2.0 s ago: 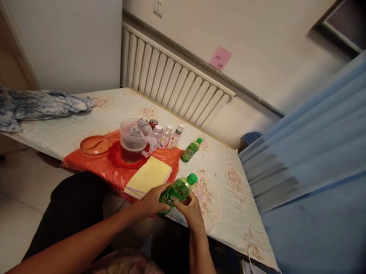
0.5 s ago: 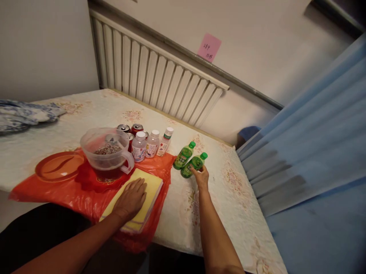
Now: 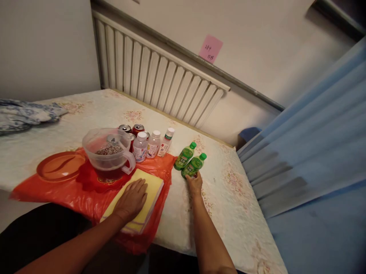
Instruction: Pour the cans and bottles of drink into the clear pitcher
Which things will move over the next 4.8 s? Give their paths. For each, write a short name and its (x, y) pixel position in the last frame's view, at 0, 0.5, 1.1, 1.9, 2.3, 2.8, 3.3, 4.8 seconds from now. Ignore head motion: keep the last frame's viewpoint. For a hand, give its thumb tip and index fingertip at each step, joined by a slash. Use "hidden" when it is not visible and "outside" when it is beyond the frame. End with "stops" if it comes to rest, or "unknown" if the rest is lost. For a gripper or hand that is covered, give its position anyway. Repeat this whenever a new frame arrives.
right hand: (187, 174)/(191, 170) (185, 174)/(189, 172) (185, 174)/(190, 170) (186, 174)/(190, 171) (186, 173)/(190, 170) (186, 174)/(194, 170) (181, 189)/(181, 186) (177, 189)/(176, 185)

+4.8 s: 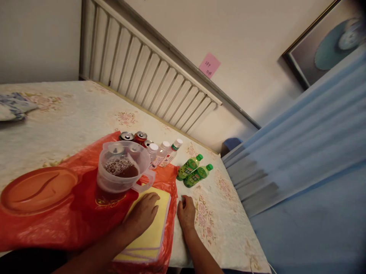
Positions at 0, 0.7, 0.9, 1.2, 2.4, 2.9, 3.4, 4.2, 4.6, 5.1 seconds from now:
clear bottle with green neck band: (171, 154) (171, 154) (171, 154) (171, 156) (171, 206) (168, 214) (169, 217) (162, 234) (161, 212) (147, 175)
wide white bottle cap: (179, 142) (179, 142) (179, 142) (178, 146) (198, 187) hidden hidden hidden hidden (143, 216)
clear plastic pitcher: (121, 171) (121, 171) (121, 171) (121, 171) (121, 171) (121, 171) (121, 171) (120, 171) (150, 167) (184, 179)
left hand: (154, 205)/(160, 200) (154, 204)/(160, 201) (154, 204)/(161, 201) (155, 205)/(161, 201) (157, 226)/(161, 198) (151, 240)/(159, 202) (147, 249)/(158, 207) (126, 273)/(147, 232) (126, 254)/(147, 213) (129, 201)/(136, 175)
right hand: (183, 202)/(181, 197) (183, 160)/(185, 152) (179, 147)/(180, 136) (177, 149)/(175, 143) (191, 191)/(189, 180) unknown

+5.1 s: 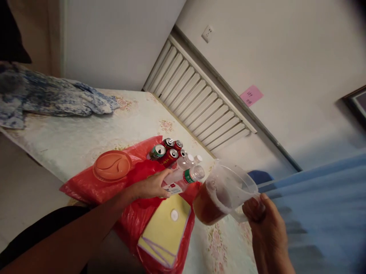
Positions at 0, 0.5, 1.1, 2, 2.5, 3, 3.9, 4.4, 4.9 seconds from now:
clear bottle with green neck band: (181, 179) (175, 177) (172, 178) (171, 180) (171, 181) (171, 181) (171, 182) (171, 181) (172, 177)
clear plastic pitcher: (223, 195) (220, 203) (219, 198) (220, 198) (220, 198) (221, 199) (222, 199) (220, 199) (211, 198)
left hand: (168, 196)/(174, 176) (162, 192)/(167, 179) (161, 191)/(165, 178) (162, 192)/(166, 179) (163, 191)/(164, 182) (162, 191)/(163, 182) (162, 192)/(163, 183) (161, 191)/(163, 183) (159, 188)/(163, 177)
right hand: (259, 193)/(263, 212) (256, 190)/(262, 213) (245, 180)/(252, 196) (242, 177)/(250, 192) (241, 177)/(249, 191) (241, 176)/(249, 191) (240, 177)/(248, 191) (239, 177)/(247, 192) (241, 186)/(245, 203)

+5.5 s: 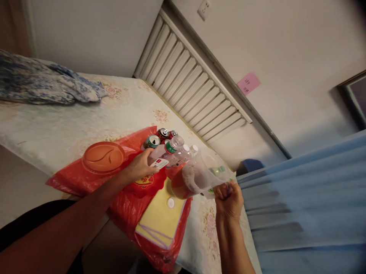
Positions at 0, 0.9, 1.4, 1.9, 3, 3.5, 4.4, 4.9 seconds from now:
clear bottle with green neck band: (164, 154) (138, 135) (136, 157) (134, 186) (184, 205) stops
wide white bottle cap: (171, 202) (171, 202) (171, 202) (171, 203) (211, 215) (215, 211) (221, 205) (215, 204)
clear plastic pitcher: (192, 177) (159, 160) stops
left hand: (158, 169)/(157, 154) (143, 148)/(130, 136) unknown
right hand: (230, 179)/(230, 189) (186, 167)/(185, 180) (191, 189)/(191, 184) (171, 209)/(177, 196) (208, 218)/(208, 206) (214, 215)/(213, 202) (218, 208)/(215, 198) (212, 206)/(207, 199)

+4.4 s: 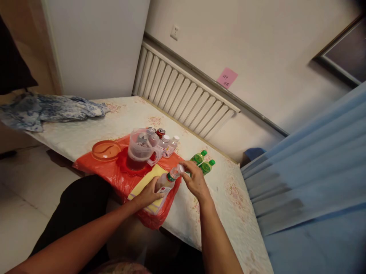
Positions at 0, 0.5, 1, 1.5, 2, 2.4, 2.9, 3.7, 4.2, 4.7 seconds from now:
clear bottle with green neck band: (166, 183) (166, 183) (166, 183) (165, 183) (169, 182) (201, 181) (221, 183) (214, 176) stops
wide white bottle cap: (181, 168) (178, 170) (178, 170) (177, 170) (176, 170) (211, 172) (231, 176) (222, 170) stops
left hand: (164, 194)/(163, 180) (164, 195)/(163, 179) (163, 195)/(162, 180) (163, 195)/(162, 181) (162, 195)/(163, 177) (162, 186)/(162, 178) (159, 186)/(160, 182) stops
right hand: (180, 172)/(177, 165) (178, 173)/(172, 167) (172, 171)/(176, 163) (171, 175)/(179, 160) (162, 189)/(167, 176) (191, 184)/(196, 176) (214, 185)/(219, 182) (209, 178)/(213, 176) (202, 185)/(205, 182) (202, 185)/(204, 183)

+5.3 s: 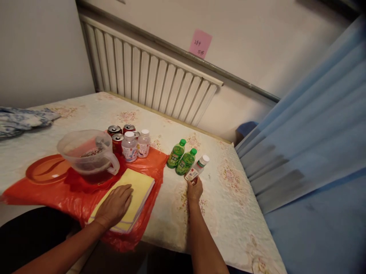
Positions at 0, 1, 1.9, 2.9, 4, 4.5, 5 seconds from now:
small clear bottle with pale label: (144, 144) (144, 144) (144, 144) (143, 149) (135, 191) (122, 197) (108, 201)
small white bottle cap: (145, 132) (145, 132) (145, 132) (146, 141) (133, 185) (138, 171) hidden
left hand: (131, 196)/(134, 191) (130, 197)/(133, 191) (129, 197)/(134, 193) (129, 199)/(135, 193) (124, 206)/(122, 188) (111, 214)/(108, 194) (100, 220)/(96, 199)
right hand: (190, 180)/(192, 176) (189, 181)/(192, 177) (187, 192)/(188, 189) (145, 145)/(144, 138) (125, 192)/(126, 186) (129, 174)/(134, 169) unknown

